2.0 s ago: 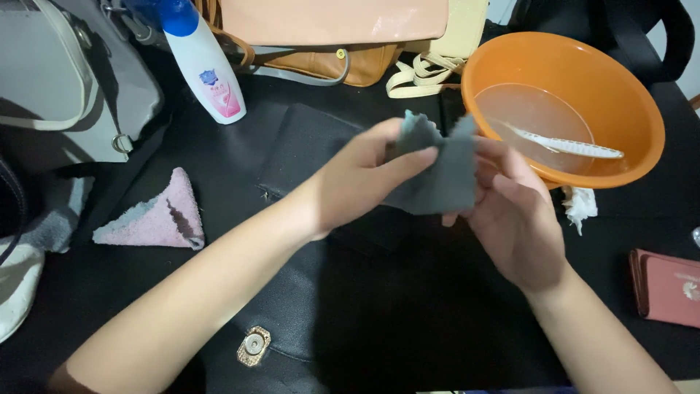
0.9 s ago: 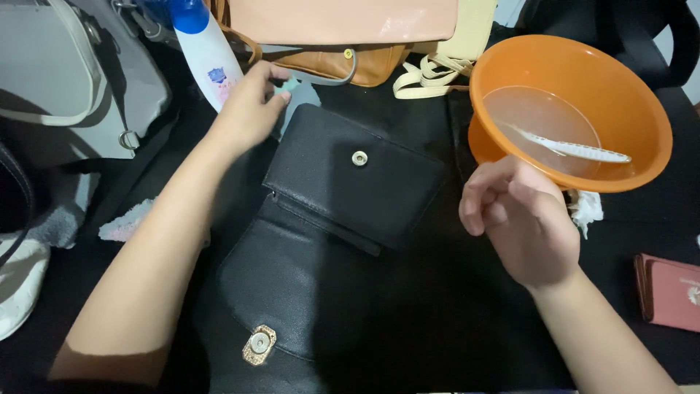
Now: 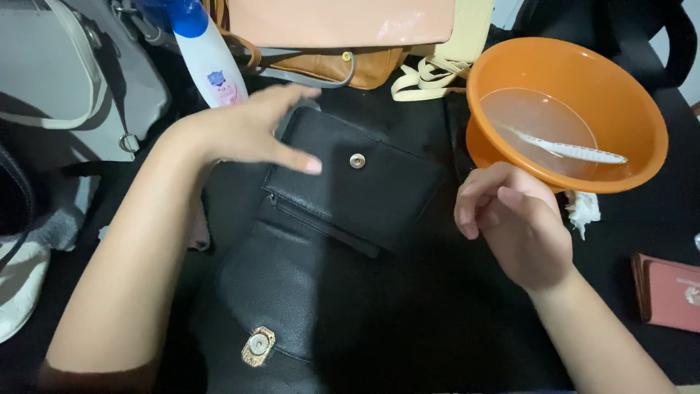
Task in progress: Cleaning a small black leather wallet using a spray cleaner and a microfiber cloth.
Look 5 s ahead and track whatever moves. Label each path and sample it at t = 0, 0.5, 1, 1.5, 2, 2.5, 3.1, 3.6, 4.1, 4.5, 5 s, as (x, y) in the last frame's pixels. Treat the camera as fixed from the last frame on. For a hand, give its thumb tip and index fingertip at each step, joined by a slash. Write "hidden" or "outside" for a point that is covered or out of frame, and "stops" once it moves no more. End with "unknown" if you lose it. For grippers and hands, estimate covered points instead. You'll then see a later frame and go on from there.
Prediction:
black leather wallet: (324, 232) (322, 229) (330, 227) (337, 231) (347, 230) (339, 229) (324, 232) (320, 228) stops
clear spray bottle with pink nozzle: hidden hidden hidden outside outside outside (504, 163) (445, 186) (440, 182) (438, 177) (436, 176)
left hand: (317, 160)/(318, 87) (317, 155)/(331, 120) (331, 142)/(337, 126) (294, 125)/(306, 109) (314, 151)/(311, 90) (313, 151)/(307, 100) (314, 154)/(309, 108) stops
right hand: (501, 191)/(468, 202) (499, 191)/(466, 205) (490, 185)/(457, 189) (514, 176)/(477, 172) outside outside (487, 138)/(500, 64) (440, 201)/(406, 148) (437, 194)/(406, 144) (440, 187)/(414, 138) (438, 188)/(412, 133)

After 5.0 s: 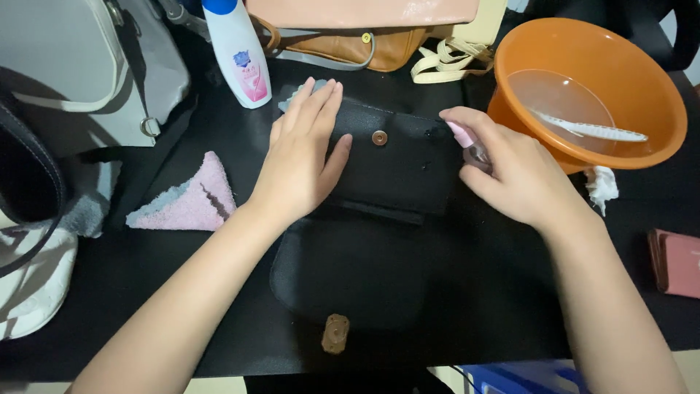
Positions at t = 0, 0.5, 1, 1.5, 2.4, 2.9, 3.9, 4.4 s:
clear spray bottle with pink nozzle: (480, 158) (426, 130) (382, 133) (386, 134) (389, 137) (389, 137) (396, 133) (405, 125)
left hand: (350, 138)/(342, 90) (317, 107)/(309, 81) (316, 121)/(305, 78) (341, 140)/(304, 76) (340, 132)/(305, 75) (337, 134)/(305, 75) (309, 105)/(338, 72) (355, 190)/(362, 119)
right hand: (472, 171)/(447, 116) (430, 145)/(383, 105) (386, 149)/(348, 124) (388, 149)/(353, 123) (392, 150)/(348, 120) (391, 152)/(346, 119) (396, 149)/(352, 116) (397, 143)/(351, 106)

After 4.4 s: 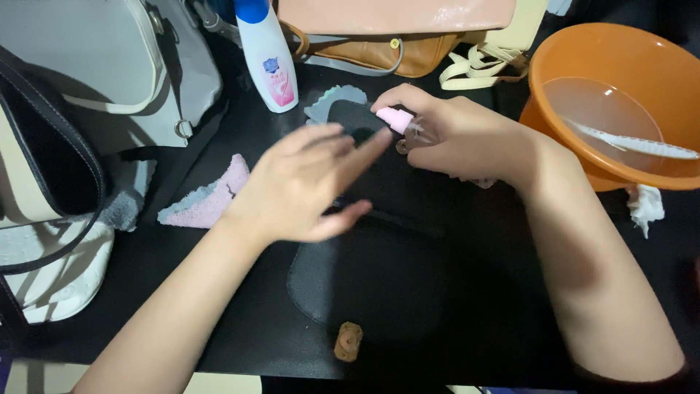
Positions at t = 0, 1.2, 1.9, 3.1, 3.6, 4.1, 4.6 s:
clear spray bottle with pink nozzle: (428, 136) (455, 135) (450, 134) (455, 132) (444, 132) (397, 162) (421, 143)
left hand: (374, 200)/(383, 129) (388, 168)/(380, 79) (373, 192)/(367, 91) (390, 197)/(381, 105) (351, 182)/(339, 84) (304, 168)/(308, 62) (359, 227)/(357, 120)
right hand: (419, 154)/(374, 115) (428, 147)/(390, 93) (440, 143)/(413, 123) (443, 147)/(404, 106) (433, 149)/(396, 111) (393, 173)/(350, 139) (401, 160)/(361, 111)

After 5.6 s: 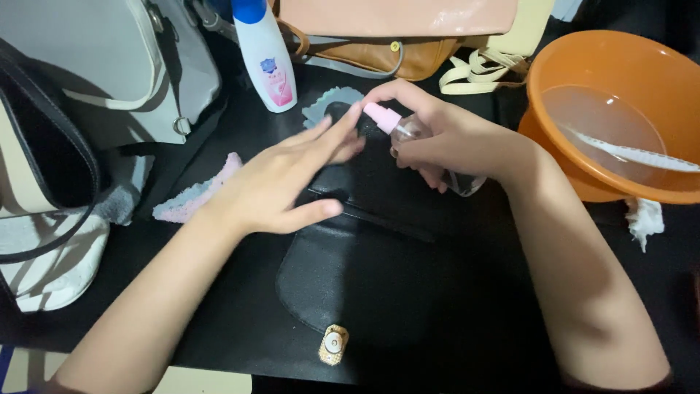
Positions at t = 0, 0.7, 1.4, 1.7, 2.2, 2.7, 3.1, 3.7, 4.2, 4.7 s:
clear spray bottle with pink nozzle: (424, 143) (425, 141) (427, 139) (426, 140) (425, 140) (425, 139) (440, 135) (552, 143) (558, 150) (570, 143)
left hand: (340, 208)/(350, 113) (334, 250)/(356, 167) (346, 246)/(363, 154) (361, 263)/(387, 171) (354, 253)/(382, 168) (334, 241)/(356, 158) (366, 261)/(392, 187) (380, 237)/(389, 137) (377, 266)/(403, 185) (425, 241)/(441, 149)
right hand: (402, 158)/(364, 109) (405, 155)/(364, 109) (405, 157)/(366, 109) (401, 156)/(365, 110) (405, 153)/(364, 108) (405, 157)/(366, 109) (414, 150)/(375, 97) (507, 154)/(472, 91) (514, 161)/(472, 106) (522, 156)/(483, 100)

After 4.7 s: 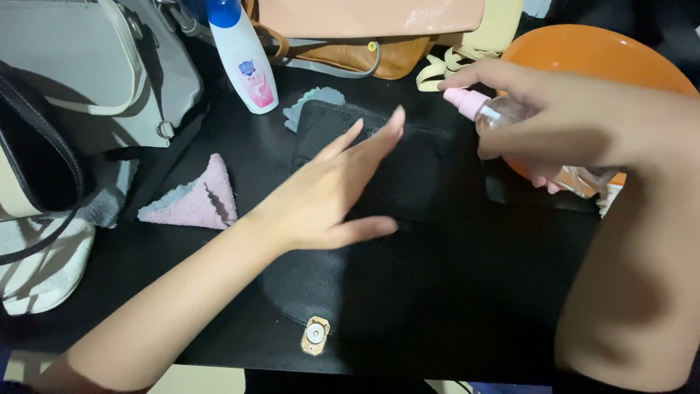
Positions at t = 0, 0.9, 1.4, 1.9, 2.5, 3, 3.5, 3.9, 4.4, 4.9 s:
left hand: (393, 233)/(406, 145) (389, 259)/(415, 153) (414, 266)/(433, 157) (445, 244)/(460, 126) (435, 210)/(449, 115) (448, 237)/(455, 134) (441, 197)/(396, 88) (433, 189)/(374, 87) (446, 213)/(390, 101) (467, 281)/(446, 164)
right hand: (479, 149)/(446, 99) (492, 143)/(457, 86) (478, 147)/(448, 100) (491, 145)/(458, 91) (499, 142)/(458, 99) (494, 144)/(455, 101) (495, 145)/(461, 98) (487, 147)/(454, 99) (492, 147)/(458, 98) (482, 144)/(453, 99)

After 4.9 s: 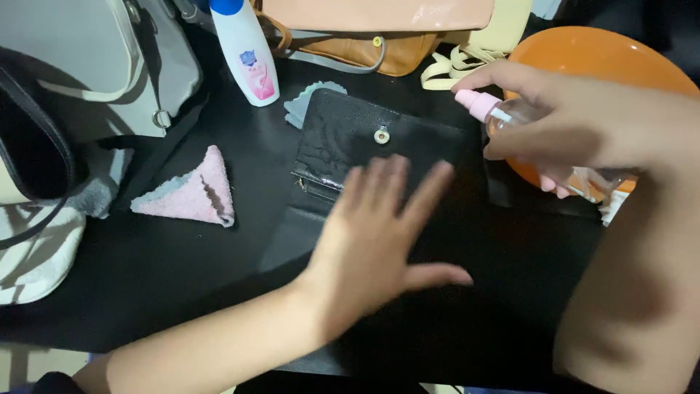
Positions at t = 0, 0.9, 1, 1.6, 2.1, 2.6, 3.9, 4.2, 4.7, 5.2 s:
clear spray bottle with pink nozzle: (534, 137) (532, 139) (531, 137) (531, 141) (534, 140) (536, 139) (494, 111) (442, 135) (425, 226) (425, 291)
left hand: (468, 286)/(450, 166) (451, 299)/(469, 196) (436, 262)/(422, 161) (433, 226)/(373, 120) (417, 206)/(391, 113) (482, 265)/(493, 158) (330, 223)/(318, 158) (332, 229)/(329, 156) (324, 212)/(305, 147) (296, 278)/(300, 246)
right hand: (488, 146)/(460, 98) (486, 148)/(451, 105) (489, 149)/(453, 105) (489, 153)/(457, 100) (498, 155)/(460, 92) (501, 152)/(462, 91) (464, 129)/(427, 60) (415, 143)/(393, 115) (388, 213)/(380, 152) (395, 277)/(387, 250)

